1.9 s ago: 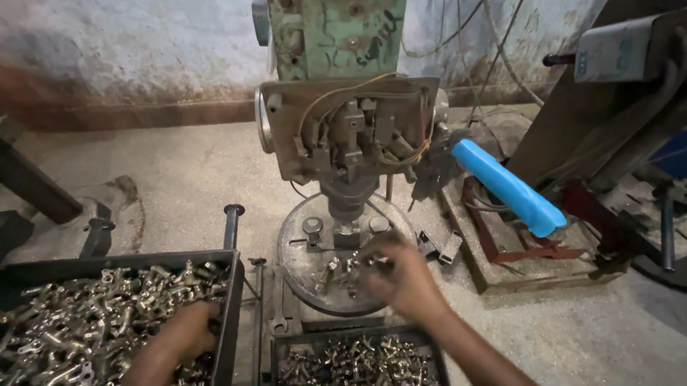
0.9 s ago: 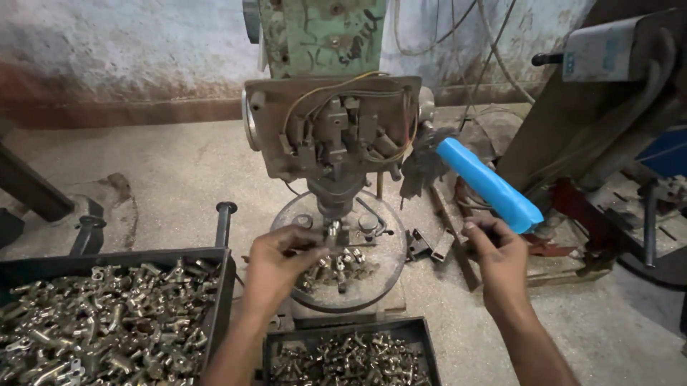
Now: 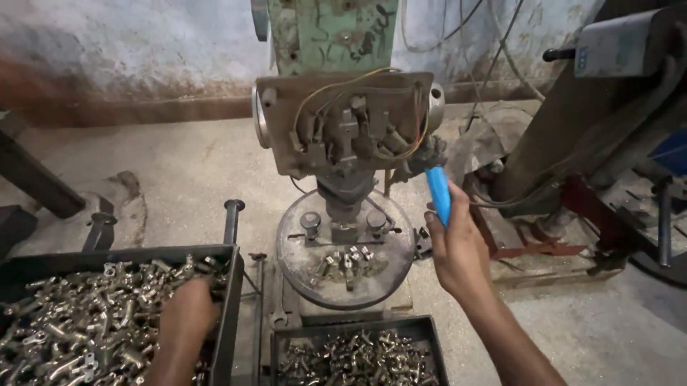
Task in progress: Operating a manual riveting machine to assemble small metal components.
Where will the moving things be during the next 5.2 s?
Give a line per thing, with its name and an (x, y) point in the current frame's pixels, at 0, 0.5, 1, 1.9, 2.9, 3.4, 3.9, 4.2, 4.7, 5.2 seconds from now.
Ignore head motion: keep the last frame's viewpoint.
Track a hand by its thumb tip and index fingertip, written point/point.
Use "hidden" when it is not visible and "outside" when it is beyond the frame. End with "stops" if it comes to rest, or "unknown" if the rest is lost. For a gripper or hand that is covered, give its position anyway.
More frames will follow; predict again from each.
blue machine lever handle: (439, 195) (436, 193) (431, 185) (479, 189) (501, 173) (454, 171) (453, 168) (515, 159) stops
small shiny metal component: hidden hidden (193, 280) (225, 226) (335, 228) (346, 216) (346, 216) (346, 216) (344, 231) hidden
left hand: (211, 301)/(212, 288) (220, 311)/(217, 295) (207, 288)/(200, 276) (229, 238)/(226, 222) (326, 245)/(324, 233) (232, 248)/(226, 242) unknown
right hand: (431, 213)/(450, 180) (423, 215)/(435, 190) (421, 204)/(443, 174) (413, 239)/(415, 229) (514, 175)/(510, 165) (440, 186)/(457, 166) (441, 184)/(462, 162) (398, 242)/(399, 226) (349, 255)/(357, 248) (474, 189)/(472, 187)

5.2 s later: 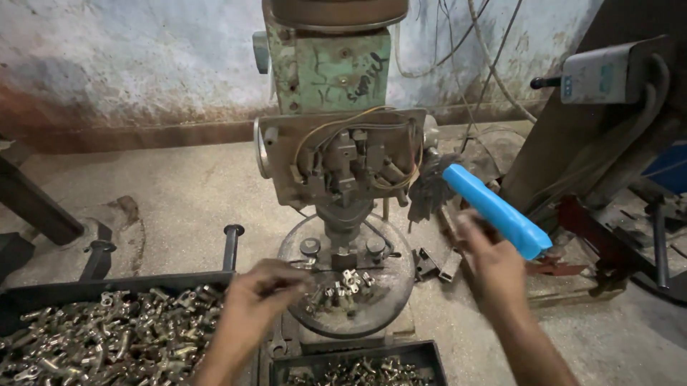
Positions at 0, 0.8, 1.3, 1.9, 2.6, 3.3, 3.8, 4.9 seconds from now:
blue machine lever handle: (496, 211) (448, 222) (437, 222) (494, 206) (494, 206) (443, 217) (434, 217) (495, 207)
small shiny metal component: (305, 281) (346, 253) (346, 253) (341, 255) hidden hidden hidden hidden
small shiny metal component: hidden hidden hidden (184, 299) (331, 264) (343, 249) (343, 249) (365, 279)
left hand: (301, 291)/(305, 279) (215, 291)/(202, 283) (207, 320)/(210, 324) (185, 295)/(184, 300) (325, 285)/(327, 268) (214, 301)/(206, 296) (204, 324)/(208, 317) (281, 283)/(282, 271)
right hand: (465, 220)/(463, 218) (440, 234)/(456, 213) (431, 234)/(447, 214) (349, 270)/(358, 255) (459, 221)/(459, 215) (437, 235)/(453, 212) (423, 237)/(437, 220) (381, 289)/(383, 277)

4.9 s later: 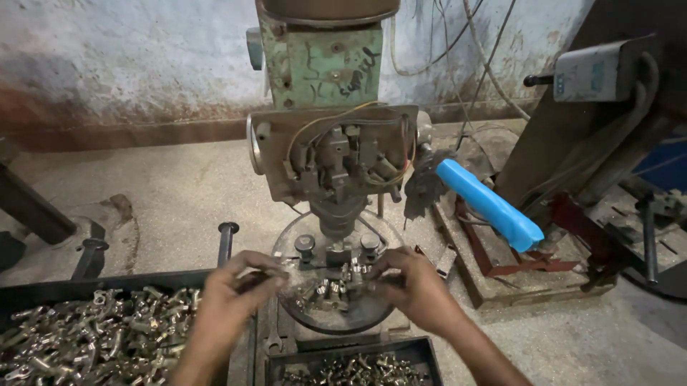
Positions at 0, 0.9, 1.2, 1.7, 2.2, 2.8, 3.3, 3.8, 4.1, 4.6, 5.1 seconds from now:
blue machine lever handle: (488, 204) (441, 212) (432, 213) (469, 228) (490, 206) (490, 206) (487, 202) (435, 215) (427, 210) (510, 153) (510, 153)
small shiny metal component: (281, 268) (343, 247) (343, 247) (343, 247) (340, 256) (338, 263) hidden hidden hidden hidden hidden
small shiny metal component: hidden hidden hidden hidden (201, 281) (271, 269) (337, 254) (339, 248) (339, 248) (339, 248) (339, 259)
left hand: (275, 280)/(276, 268) (219, 283)/(208, 278) (203, 318)/(205, 311) (211, 312)/(192, 314) (207, 284)/(199, 272) (266, 281)/(268, 265) (332, 273)/(331, 261) (267, 257)/(263, 251) (210, 323)/(205, 311) (201, 320)/(206, 306) (207, 323)/(200, 310)
right hand: (375, 286)/(378, 273) (433, 226)/(449, 213) (420, 225)/(435, 200) (443, 223)/(421, 228) (349, 272)/(356, 268) (350, 288)/(348, 273) (493, 211)/(489, 203) (426, 231)/(441, 216) (417, 219)/(433, 194) (482, 206)/(429, 225) (347, 271)/(355, 265)

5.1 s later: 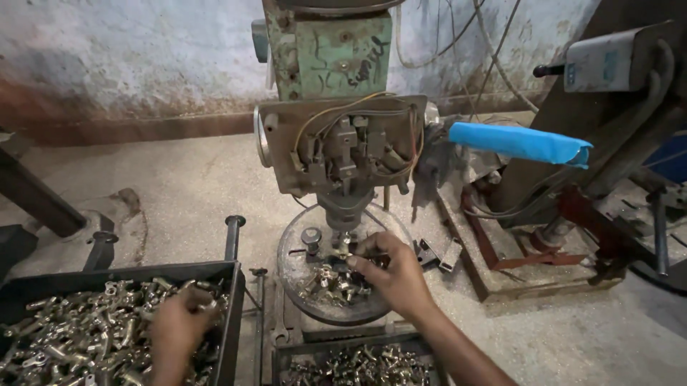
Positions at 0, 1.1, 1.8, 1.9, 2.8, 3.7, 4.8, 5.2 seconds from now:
blue machine lever handle: (520, 144) (520, 144) (520, 144) (520, 144) (466, 190) (459, 224) (499, 197) (499, 197)
small shiny metal component: (209, 306) (202, 283) (271, 259) (314, 263) (345, 240) (345, 240) hidden hidden
small shiny metal component: hidden hidden hidden hidden hidden hidden (251, 271) (336, 248)
left hand: (214, 312)/(206, 300) (206, 284)/(197, 278) (267, 272)/(264, 258) (303, 279)/(302, 264) (214, 290)/(206, 286) (193, 318)/(193, 321) (230, 264)/(241, 264) (327, 266)/(326, 254)
right hand: (352, 261)/(360, 256) (427, 304)/(425, 304) (469, 233)/(469, 227) (498, 214)/(500, 210) (466, 214)/(480, 193) (460, 206)/(434, 207) (367, 275)/(368, 259) (545, 174)/(542, 166)

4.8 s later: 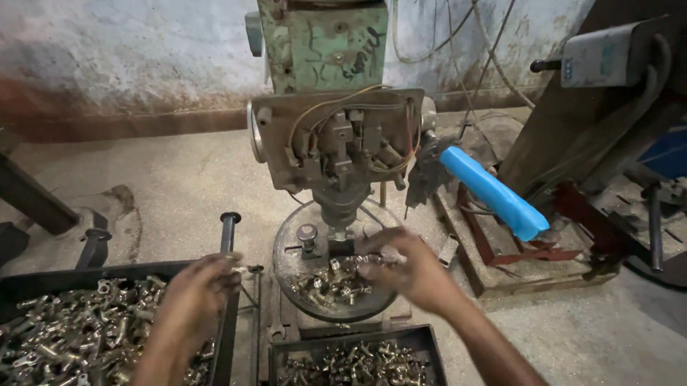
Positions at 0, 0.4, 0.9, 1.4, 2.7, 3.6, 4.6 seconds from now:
blue machine lever handle: (494, 193) (494, 193) (442, 202) (434, 198) (494, 190) (435, 200) (497, 189)
small shiny metal component: (245, 269) (330, 245) (341, 238) (341, 238) hidden hidden hidden
small shiny metal component: hidden hidden hidden hidden (311, 263) (341, 236) (335, 246)
left hand: (223, 262)/(235, 262) (321, 263)/(321, 251) (271, 245)/(262, 241) (201, 317)/(203, 322) (301, 279)/(302, 263) (200, 319)/(195, 315) (188, 317)/(184, 320)
right hand: (362, 272)/(363, 256) (542, 168)/(538, 161) (434, 210)/(446, 190) (419, 204)/(428, 185) (424, 222)/(421, 215) (423, 209)/(431, 196) (347, 261)/(347, 251)

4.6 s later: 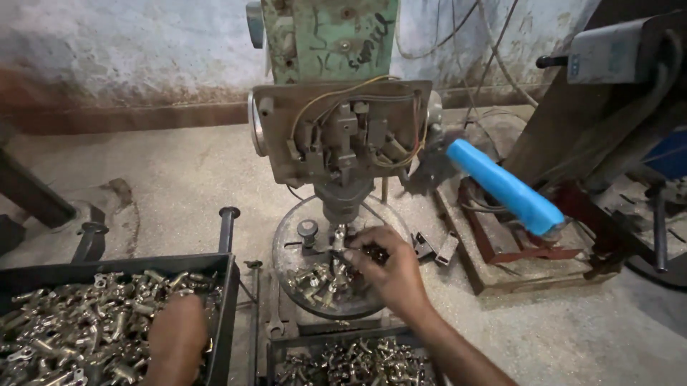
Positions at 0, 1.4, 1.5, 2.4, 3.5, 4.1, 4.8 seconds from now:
blue machine lever handle: (505, 187) (444, 198) (442, 198) (506, 186) (506, 186) (433, 195) (521, 155)
small shiny metal component: hidden hidden hidden (196, 276) (342, 226) stops
left hand: (190, 309)/(186, 312) (211, 263)/(205, 252) (205, 289)/(199, 281) (201, 289)/(186, 292) (339, 233)/(327, 237) (202, 322)/(199, 316) (194, 305)/(199, 310)
right hand: (351, 257)/(351, 247) (436, 208)/(447, 182) (430, 209)/(441, 183) (355, 253)/(358, 234) (625, 154)/(579, 128) (422, 198)/(436, 174) (370, 248)/(361, 229)

